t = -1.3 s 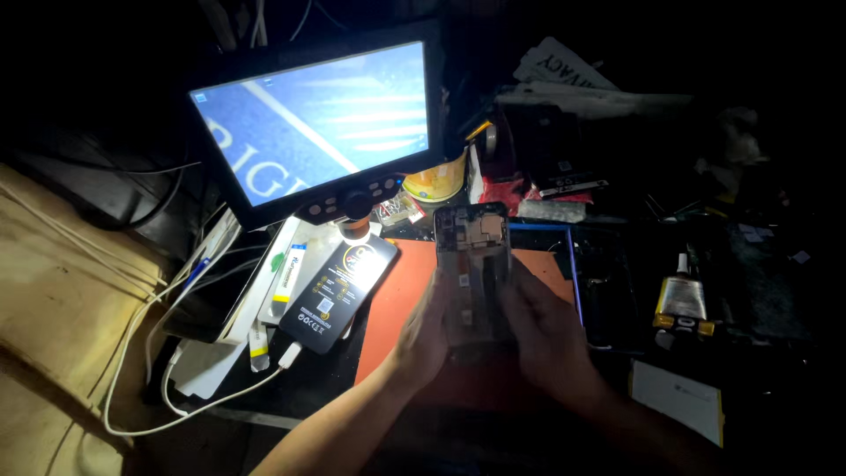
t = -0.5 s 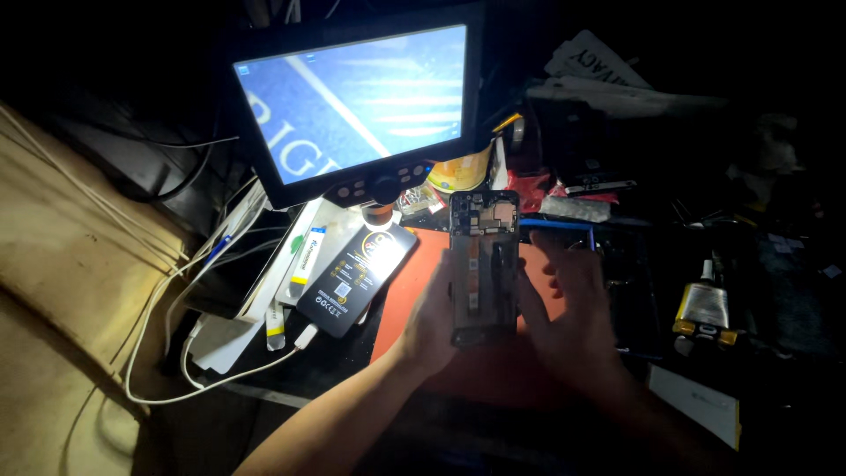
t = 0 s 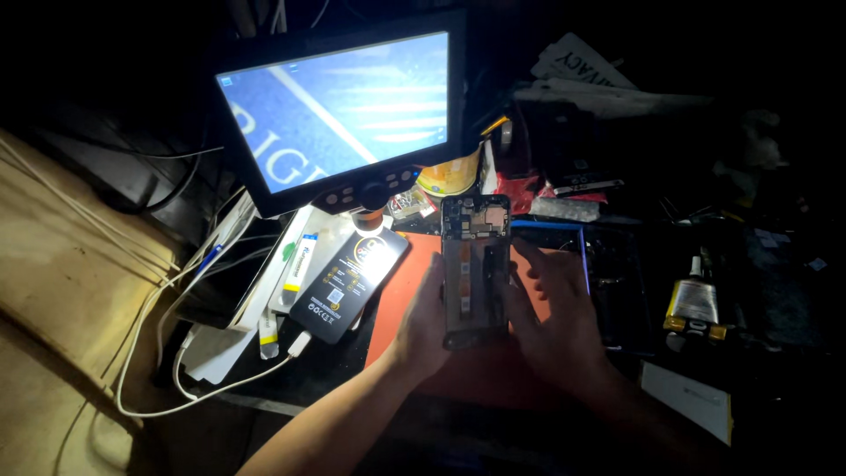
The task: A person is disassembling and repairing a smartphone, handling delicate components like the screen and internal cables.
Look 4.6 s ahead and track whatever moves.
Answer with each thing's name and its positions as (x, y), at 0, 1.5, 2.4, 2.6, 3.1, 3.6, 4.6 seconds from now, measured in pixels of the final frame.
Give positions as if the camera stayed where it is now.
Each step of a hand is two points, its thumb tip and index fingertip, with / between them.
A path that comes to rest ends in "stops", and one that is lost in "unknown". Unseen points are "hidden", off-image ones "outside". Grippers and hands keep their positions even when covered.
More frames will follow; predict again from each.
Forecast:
left hand: (437, 238)/(491, 279) (436, 258)/(487, 258) (437, 257)/(499, 261) (437, 254)/(501, 259) (437, 256)/(498, 255) stops
right hand: (509, 284)/(519, 244) (512, 290)/(504, 249) (596, 225)/(607, 187) (686, 140)/(698, 116) (644, 180)/(689, 129) (634, 181)/(674, 118) (628, 171)/(644, 118)

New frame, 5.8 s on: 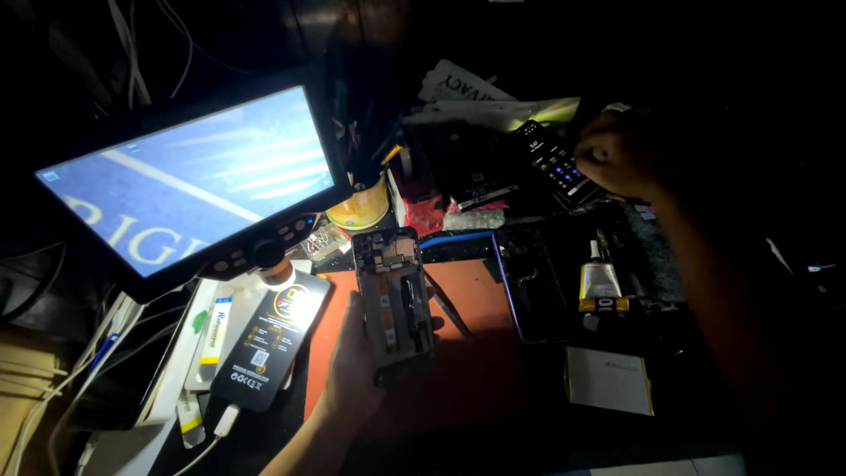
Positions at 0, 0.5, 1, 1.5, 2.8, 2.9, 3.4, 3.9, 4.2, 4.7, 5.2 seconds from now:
opened smartphone with exposed internals: (394, 303) (395, 304) (394, 304) (388, 305) (394, 311) (394, 311) (393, 312) (387, 326) stops
dark green smartphone with flashlight: (558, 164) (556, 160) (559, 152) (540, 143) (458, 163) (458, 161) (443, 162) (406, 191) (397, 185) (399, 171) (395, 170)
left hand: (352, 294)/(414, 281) (354, 294)/(415, 281) (353, 292)/(414, 283) (345, 291)/(417, 283) (356, 294)/(416, 294) (357, 295)/(418, 296) (354, 294)/(417, 302) (352, 306)/(408, 314) (354, 308)/(408, 316) (344, 303)/(407, 302) (346, 303)/(405, 300)
right hand: (580, 161)/(577, 162) (547, 197)/(552, 142) (564, 174)/(575, 129) (559, 125)/(553, 144) (485, 137)/(486, 135) (491, 136)/(490, 135) (456, 156)/(459, 140) (418, 193)/(406, 171) (406, 183)/(395, 165) (410, 164)/(411, 136) (398, 176)/(399, 140)

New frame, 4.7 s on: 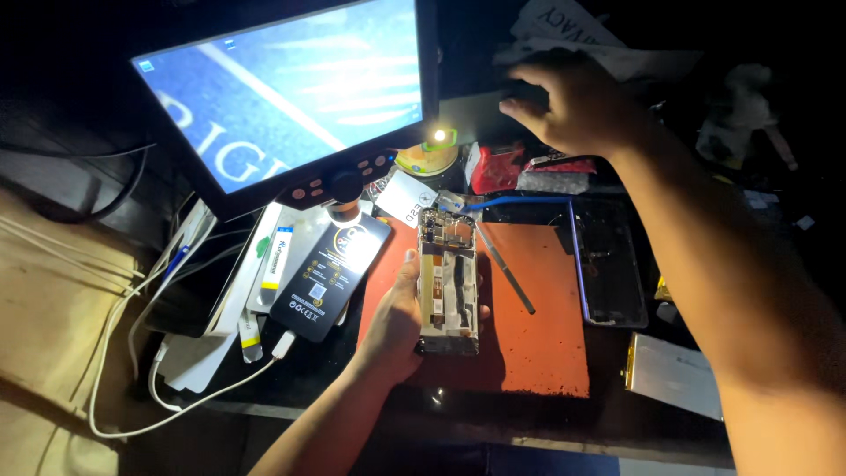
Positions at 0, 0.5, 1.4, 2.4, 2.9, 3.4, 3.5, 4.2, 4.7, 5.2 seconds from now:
left hand: (413, 251)/(476, 260) (414, 251)/(474, 257) (426, 247)/(463, 249) (420, 255)/(479, 263) (425, 258)/(463, 263) (452, 277)/(472, 266) (443, 268)/(472, 267) (434, 266)/(479, 254) (447, 268)/(469, 256) (423, 259)/(456, 247)
right hand: (503, 107)/(508, 75) (487, 120)/(496, 78) (493, 283)/(487, 275) (499, 309)/(491, 287) (498, 295)/(488, 275) (504, 292)/(496, 275) (504, 293)/(494, 275) (504, 299)/(507, 262) (501, 300)/(497, 257) (493, 305)/(493, 265)

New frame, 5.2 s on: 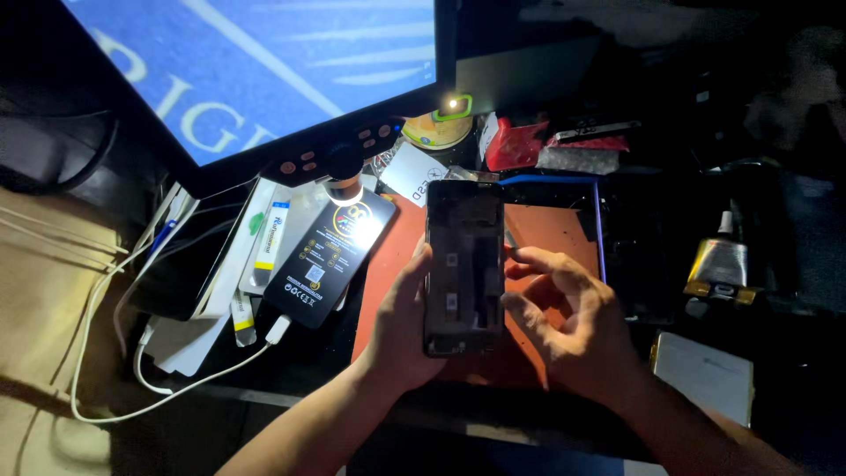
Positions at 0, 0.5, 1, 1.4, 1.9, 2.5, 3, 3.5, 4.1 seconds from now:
opened smartphone with exposed internals: (464, 268) (483, 274) (466, 266) (454, 259) (461, 264) (467, 260) (473, 258) (470, 261) (468, 273)
left hand: (432, 248)/(469, 235) (449, 253)/(501, 256) (436, 247)/(494, 243) (423, 238)/(480, 233) (429, 233)/(486, 244) (439, 267)/(474, 246) (441, 267)/(478, 232) (443, 264)/(477, 242) (430, 238)/(491, 258)
right hand: (508, 302)/(510, 256) (519, 265)/(521, 272) (530, 271)/(525, 257) (485, 323)/(491, 281) (485, 336)/(493, 300) (500, 285)/(506, 247) (493, 248)/(509, 222) (499, 265)/(485, 241) (473, 252)/(462, 230)

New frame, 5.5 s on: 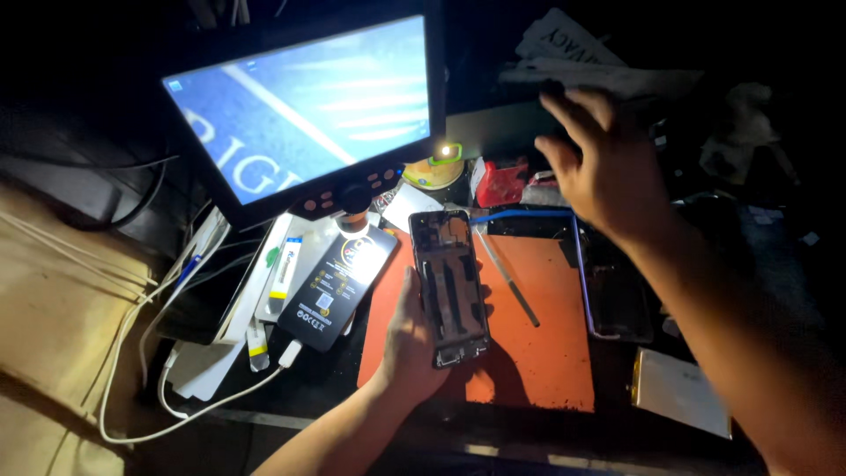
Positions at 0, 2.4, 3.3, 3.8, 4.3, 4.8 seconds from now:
dark green smartphone with flashlight: (502, 130) hidden (608, 12) (591, 20) (554, 26) (474, 15)
right hand: (539, 146)/(543, 104) outside (592, 53)/(601, 29) (599, 71)/(617, 40) (574, 73)/(561, 43) (469, 35)/(485, 34)

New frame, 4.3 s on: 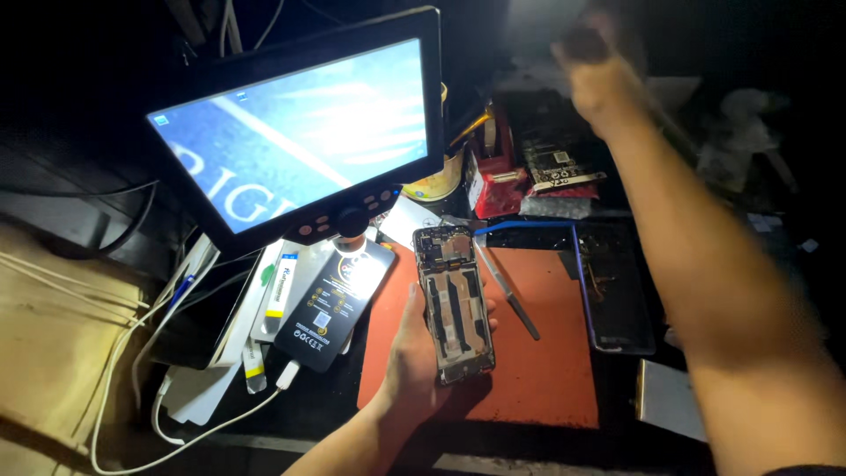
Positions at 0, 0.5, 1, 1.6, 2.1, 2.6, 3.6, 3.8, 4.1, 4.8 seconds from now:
dark green smartphone with flashlight: (553, 33) (472, 26) (448, 52) (462, 51) (467, 66) (464, 66) (467, 92) stops
left hand: (411, 288)/(475, 283) (414, 286)/(475, 281) (413, 286)/(479, 288) (412, 287)/(477, 282) (411, 287)/(478, 283) (413, 287)/(480, 280) (413, 284)/(488, 287) (414, 284)/(487, 285) (413, 281)/(487, 280) (437, 280)/(469, 273)
right hand: (573, 79)/(559, 49) (467, 45)/(485, 44) (465, 80)/(476, 72) (464, 91)/(477, 86) (453, 102)/(476, 81) (456, 95)/(491, 67) (481, 83)/(519, 41) (496, 105)/(529, 54) (522, 120)/(553, 50) (513, 312)/(519, 304)

